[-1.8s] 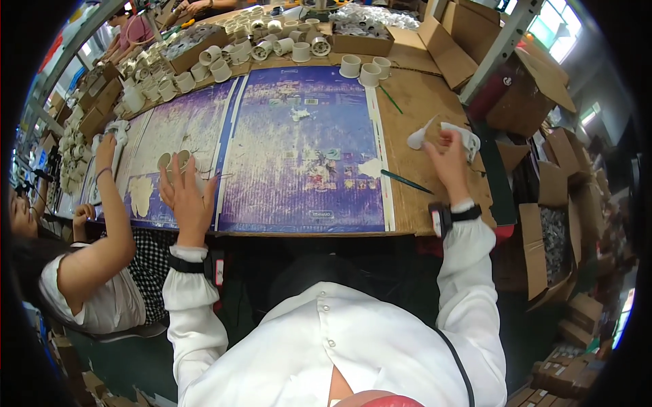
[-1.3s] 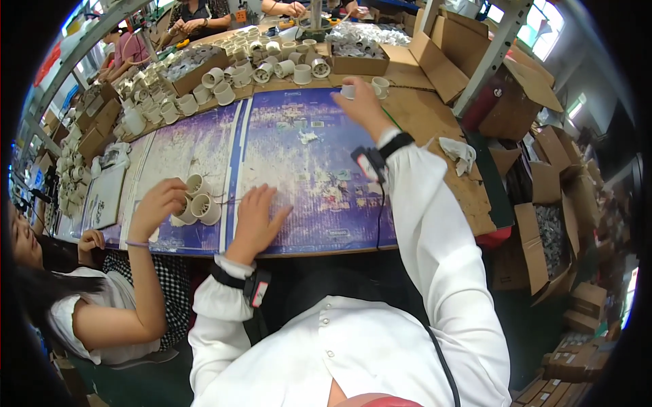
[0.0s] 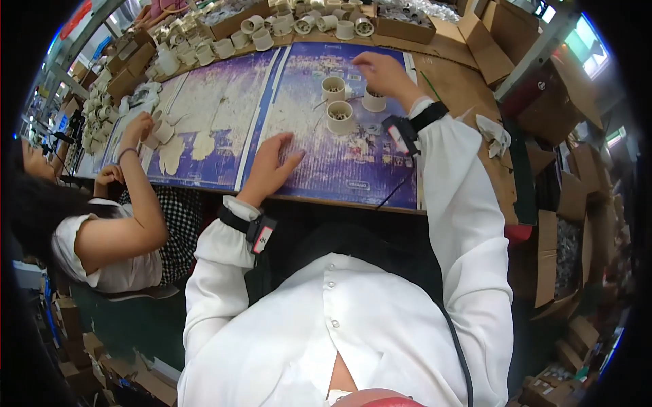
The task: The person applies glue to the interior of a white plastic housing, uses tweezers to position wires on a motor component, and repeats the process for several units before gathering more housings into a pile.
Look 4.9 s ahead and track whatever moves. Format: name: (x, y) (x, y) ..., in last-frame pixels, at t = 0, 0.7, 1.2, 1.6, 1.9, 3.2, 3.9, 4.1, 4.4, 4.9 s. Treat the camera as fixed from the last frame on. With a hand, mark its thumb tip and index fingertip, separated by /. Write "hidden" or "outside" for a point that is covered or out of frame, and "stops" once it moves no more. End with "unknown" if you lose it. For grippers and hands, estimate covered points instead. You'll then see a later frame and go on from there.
white plastic housing: (374, 99) (356, 116) stops
white plastic housing: hidden hidden hidden hidden hidden (311, 56) (333, 96) stops
white plastic housing: hidden hidden hidden hidden hidden (294, 54) (315, 90) stops
white plastic housing: hidden hidden hidden hidden hidden (334, 46) (341, 75) stops
left hand: (299, 158)/(290, 135) (299, 81)/(283, 70) (258, 18)/(250, 28) (284, 15)/(276, 28) (324, 34)/(315, 48) (304, 45)/(306, 43) (356, 23)/(343, 22) (349, 30)/(336, 27) (357, 46)/(349, 47) (242, 43)/(224, 48)
right hand: (353, 77)/(351, 70) (424, 184)/(425, 165) (453, 202)/(455, 194) (450, 201)/(451, 196) (449, 199)/(449, 195) (445, 196)/(445, 193) (445, 204)/(446, 201) (443, 203)/(444, 200) (444, 199)/(444, 196) (445, 194)/(445, 192)

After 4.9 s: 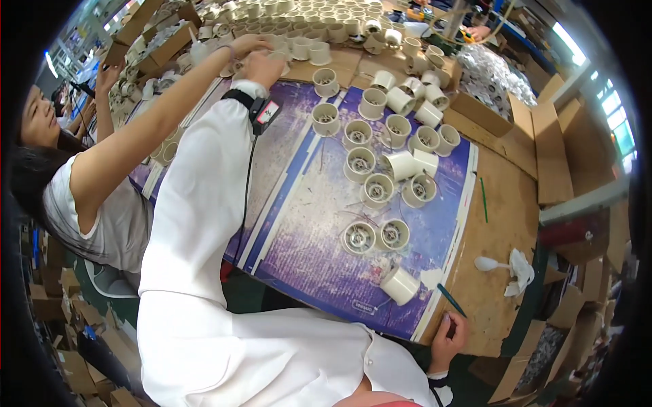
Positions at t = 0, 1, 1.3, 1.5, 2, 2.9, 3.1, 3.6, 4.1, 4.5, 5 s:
white housing with wires: (424, 164) (424, 164) (424, 164) (424, 164) (424, 164) (424, 164) (433, 167) (460, 180) (371, 239) (346, 268) (346, 264)
white plastic housing: (359, 238) (359, 238) (359, 238) (359, 238) (359, 238) (359, 238) (359, 238) (407, 239) (409, 255) stops
white plastic housing: (394, 235) (394, 235) (394, 235) (394, 235) (394, 235) (394, 235) (394, 235) (438, 232) stops
white plastic housing: (399, 286) (399, 286) (399, 286) (399, 286) (432, 239) (419, 243) (419, 243) (432, 253) (436, 259) stops
white plastic housing: (420, 190) (420, 190) (420, 190) (420, 190) (420, 190) (451, 232) (454, 235) (462, 243) stops
white plastic housing: (378, 190) (378, 190) (378, 190) (378, 190) (378, 190) (378, 190) (406, 212) (413, 210) (418, 227) hidden hidden
white plastic housing: (360, 164) (360, 164) (360, 164) (360, 164) (360, 164) (360, 164) (376, 189) (387, 204) (389, 226) hidden hidden
left hand: (293, 59)/(272, 56) (300, 70)/(296, 66) (321, 86)/(317, 73) (370, 89)/(372, 93) (339, 190)/(319, 120) (358, 220)/(337, 153) (370, 236)/(354, 161) (398, 243)/(384, 173) (345, 255)/(340, 205) (336, 283)/(341, 241) (356, 284)/(358, 246)
right hand: (447, 317)/(448, 315) (447, 318)/(449, 315) (418, 313)/(449, 292) (403, 303)/(442, 275) (420, 272)/(444, 248) (446, 230)/(462, 207) (451, 186)/(453, 174) (480, 201)/(484, 198) (395, 256)/(400, 254) (371, 293)/(377, 286) (371, 286)/(371, 280)

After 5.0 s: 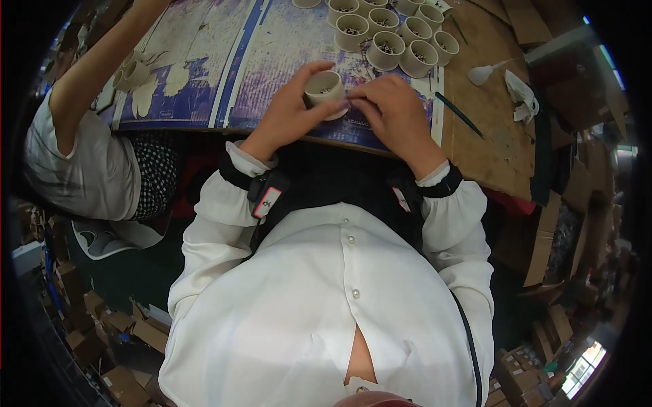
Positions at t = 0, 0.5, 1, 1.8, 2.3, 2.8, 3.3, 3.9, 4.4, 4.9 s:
white housing with wires: (325, 94) (332, 89) (333, 94) (328, 92) (327, 94) (327, 96) (316, 82) (314, 69) (308, 85) (307, 92)
left hand: (339, 102)/(330, 62) (348, 96)/(339, 63) (345, 112)/(340, 70) (331, 101)/(338, 66) (329, 100)/(338, 69) (327, 105)/(339, 79) (336, 98)/(313, 49) (336, 92)/(317, 44) (329, 101)/(311, 62) (322, 104)/(312, 78)
right hand: (358, 102)/(356, 92) (360, 75)/(360, 66) (365, 80)/(363, 76) (357, 104)/(358, 90) (354, 97)/(356, 84) (352, 101)/(353, 97) (348, 99)/(350, 95) (358, 96)/(358, 77) (346, 103)/(344, 95) (342, 109)/(340, 104)

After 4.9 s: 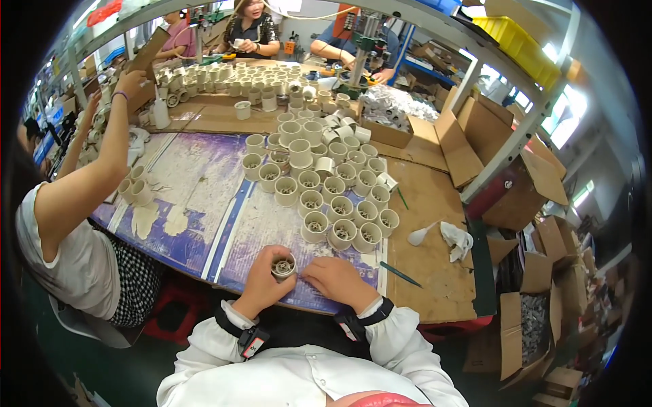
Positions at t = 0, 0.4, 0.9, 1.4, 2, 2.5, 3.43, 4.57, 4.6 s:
dark green tweezers: (400, 274) (400, 274) (400, 274) (400, 274) (400, 274) (396, 270) (332, 239) (314, 248) (314, 247)
left hand: (293, 275)/(287, 253) (297, 274)/(287, 256) (295, 267)/(283, 251) (295, 267)/(280, 250) (294, 264)/(277, 240) (290, 269)/(276, 246) (297, 270)/(284, 243) (300, 275)/(289, 245) (300, 276)/(289, 245)
right hand: (309, 279)/(307, 275) (311, 281)/(310, 277) (310, 280)/(309, 276) (308, 276)/(307, 272) (317, 281)/(316, 274) (405, 280)/(404, 272) (326, 248)/(326, 239) (302, 261)/(303, 253) (302, 260)/(303, 252)

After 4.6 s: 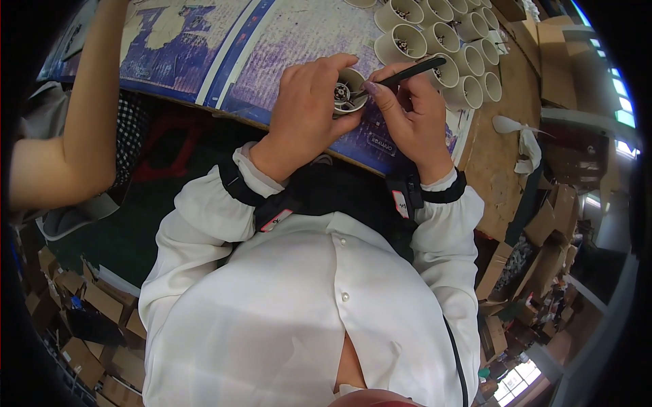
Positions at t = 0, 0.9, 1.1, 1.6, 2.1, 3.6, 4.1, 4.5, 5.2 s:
dark green tweezers: (399, 76) (401, 77) (400, 75) (407, 81) (405, 81) (396, 85) (401, 89) (395, 86) (450, 134)
white housing with wires: (346, 93) (348, 93) (348, 94) (348, 95) (348, 95) (347, 93) (348, 94) (347, 93) (329, 39)
right hand: (370, 89)/(374, 78) (370, 88)/(376, 77) (369, 87)/(375, 76) (375, 86)/(381, 76) (371, 89)/(377, 78) (363, 92)/(372, 85) (367, 93)/(375, 87) (363, 93)/(371, 87) (461, 146)/(467, 140)

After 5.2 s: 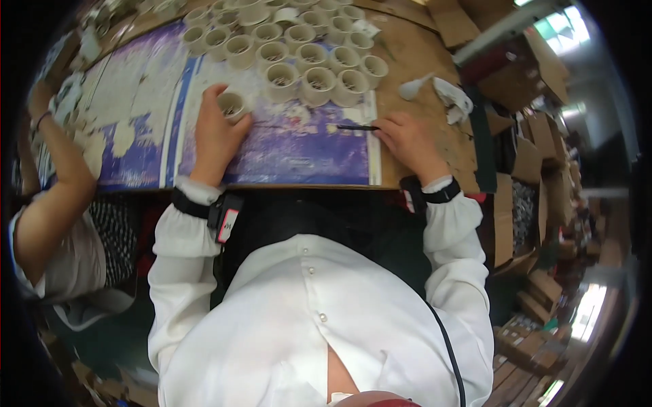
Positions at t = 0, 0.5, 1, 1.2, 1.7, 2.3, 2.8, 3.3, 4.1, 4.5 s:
small glue squeeze bottle: (411, 89) (405, 87) (344, 122) (333, 135) (324, 143) (318, 143) (315, 145) (312, 152) (313, 159) (312, 158)
white housing with wires: (231, 107) (218, 121) (223, 137) (221, 139) (223, 140) (226, 140) (231, 141) (234, 140) (235, 138) hidden
left hand: (246, 114)/(222, 88) (238, 125)/(216, 102) (241, 136)/(214, 116) (244, 143)/(213, 120) (244, 147)/(214, 119) (246, 148)/(216, 119) (247, 148)/(220, 119) stops
right hand: (378, 132)/(379, 124) (402, 91)/(411, 90) (347, 127)/(341, 118) (334, 142)/(330, 129) (325, 150)/(325, 138) (321, 151)/(319, 139) (321, 152)/(319, 140) (322, 159)/(321, 143) (326, 165)/(322, 151) (322, 165)/(323, 149)

